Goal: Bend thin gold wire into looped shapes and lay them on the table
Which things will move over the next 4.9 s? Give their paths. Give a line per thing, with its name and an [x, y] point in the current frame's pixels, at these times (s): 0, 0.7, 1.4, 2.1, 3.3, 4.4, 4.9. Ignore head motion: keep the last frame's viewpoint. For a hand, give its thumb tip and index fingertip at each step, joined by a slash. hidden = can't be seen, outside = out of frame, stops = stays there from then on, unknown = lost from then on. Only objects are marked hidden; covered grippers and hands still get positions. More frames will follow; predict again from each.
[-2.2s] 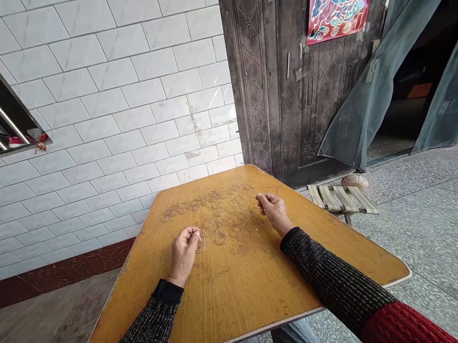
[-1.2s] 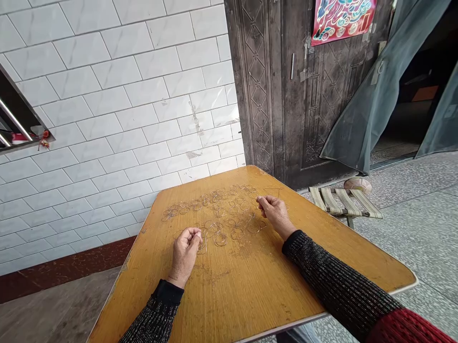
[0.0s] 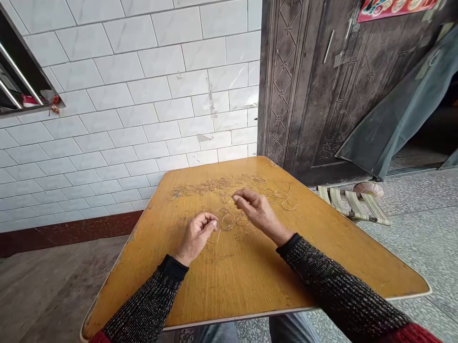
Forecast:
thin gold wire bent into loops: [220, 226] [222, 231] [211, 223] [219, 224] [217, 225] [216, 219] [216, 217]
left hand: [216, 222]/[217, 222] [220, 226]/[220, 225] [209, 216]/[208, 215] [213, 219]/[214, 219] [211, 222]/[214, 223] [206, 219]/[211, 218] [204, 217]/[207, 216]
right hand: [236, 198]/[234, 203] [232, 221]/[231, 224] [251, 199]/[251, 194] [233, 222]/[232, 224] [225, 226]/[221, 225] [241, 223]/[227, 218] [244, 221]/[230, 217]

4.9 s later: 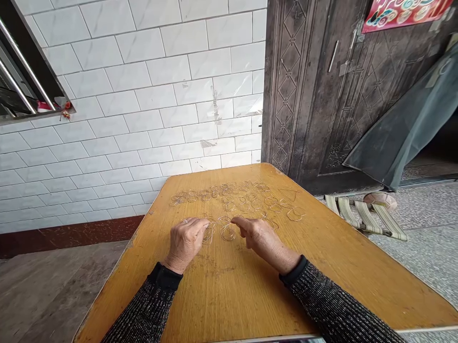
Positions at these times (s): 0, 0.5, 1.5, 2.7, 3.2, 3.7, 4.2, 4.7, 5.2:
thin gold wire bent into loops: [218, 226] [214, 225] [218, 220] [231, 243] [225, 238] [223, 239] [225, 237] [226, 234] [223, 232]
left hand: [205, 226]/[208, 224] [201, 223]/[205, 222] [199, 221]/[202, 220] [223, 241]/[224, 238] [219, 237]/[219, 244] [217, 237]/[215, 247] [221, 234]/[224, 240] [221, 234]/[225, 234] [219, 229]/[219, 228]
right hand: [247, 232]/[232, 226] [246, 231]/[231, 222] [254, 231]/[237, 222] [227, 232]/[232, 238] [224, 233]/[227, 238] [222, 235]/[225, 237] [224, 231]/[229, 235] [226, 228]/[229, 233] [227, 227]/[228, 235]

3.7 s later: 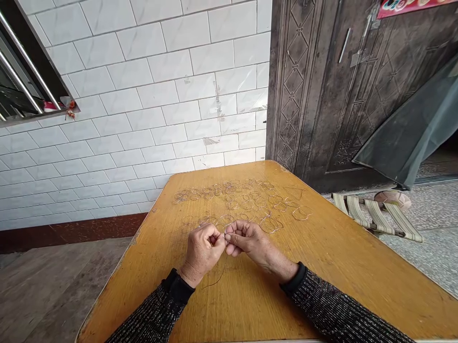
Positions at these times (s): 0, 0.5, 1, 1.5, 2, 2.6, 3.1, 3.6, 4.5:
thin gold wire bent into loops: [225, 238] [227, 236] [228, 233] [225, 232] [226, 231] [226, 233] [224, 232] [240, 225] [245, 221]
left hand: [219, 236]/[217, 247] [222, 233]/[226, 239] [223, 233]/[227, 233] [221, 228]/[221, 227] [223, 231]/[222, 230] [218, 226]/[219, 229] [218, 224]/[218, 230] [234, 251]/[238, 255] [247, 267]/[241, 266]
right hand: [223, 234]/[227, 236] [226, 230]/[231, 234] [228, 227]/[231, 233] [228, 227]/[230, 235] [230, 226]/[229, 233] [227, 230]/[229, 239] [226, 229]/[229, 238] [244, 211]/[244, 218] [248, 208]/[248, 214]

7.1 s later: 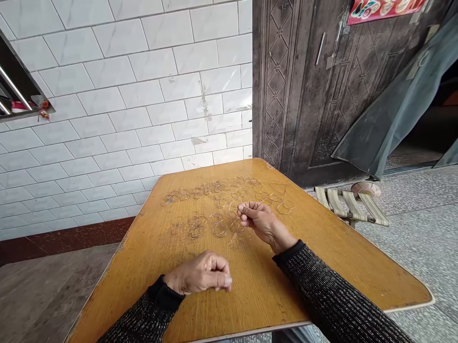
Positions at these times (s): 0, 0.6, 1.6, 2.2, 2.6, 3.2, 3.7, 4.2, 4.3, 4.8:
thin gold wire bent into loops: [237, 219] [225, 231] [220, 229] [219, 233] [219, 233] [219, 232] [219, 231] [230, 213] stops
short strand of thin gold wire: hidden hidden [200, 243] [151, 237] [120, 253] [152, 233] [172, 212] hidden hidden hidden
left hand: [234, 283]/[226, 294] [229, 248]/[226, 258] [199, 254]/[196, 266] [144, 247]/[146, 254] [147, 250]/[144, 256] [158, 239]/[157, 245] [170, 222]/[172, 224] [217, 231]/[222, 235] [217, 234]/[222, 238] [222, 237]/[223, 241]
right hand: [237, 206]/[242, 212] [222, 220]/[227, 226] [224, 218]/[224, 227] [223, 226]/[227, 234] [221, 227]/[227, 236] [219, 228]/[225, 239] [220, 228]/[226, 239] [233, 207]/[232, 214] [233, 208]/[233, 216] [232, 207]/[235, 217]

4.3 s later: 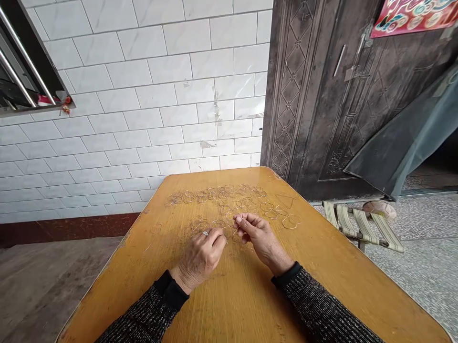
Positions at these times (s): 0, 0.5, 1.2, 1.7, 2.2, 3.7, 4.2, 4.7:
thin gold wire bent into loops: [232, 223] [233, 222] [229, 241] [221, 235] [221, 241] [222, 234] stops
left hand: [219, 241]/[223, 246] [223, 246]/[224, 250] [221, 239]/[222, 237] [213, 229]/[216, 235] [219, 237]/[222, 232] [213, 235]/[216, 240] [215, 235]/[218, 238] [215, 240]/[219, 243]
right hand: [237, 217]/[237, 226] [237, 216]/[238, 226] [229, 226]/[227, 229] [223, 236]/[223, 222] [225, 253]/[225, 258] [233, 221]/[228, 234] [236, 217]/[232, 231] [234, 221]/[227, 225]

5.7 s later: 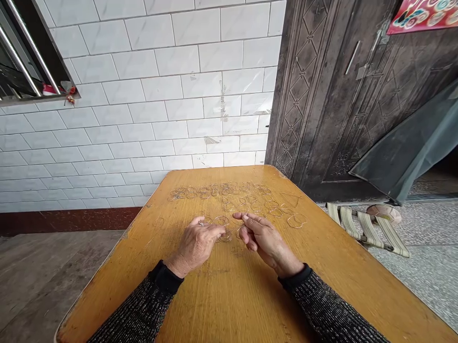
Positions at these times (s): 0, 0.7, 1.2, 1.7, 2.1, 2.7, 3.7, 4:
thin gold wire bent into loops: [230, 232] [225, 232] [225, 233] [225, 233] [224, 234] [225, 238] stops
left hand: [216, 234]/[224, 238] [208, 231]/[214, 234] [210, 233]/[216, 237] [213, 227]/[218, 218] [209, 222]/[210, 215] [215, 228]/[218, 223] [216, 233]/[218, 236] [210, 221]/[212, 216]
right hand: [243, 214]/[235, 217] [259, 203]/[250, 207] [236, 237]/[237, 243] [233, 235]/[228, 241] [229, 238]/[224, 243] [220, 240]/[226, 249] [219, 242]/[223, 248] [223, 234]/[224, 238]

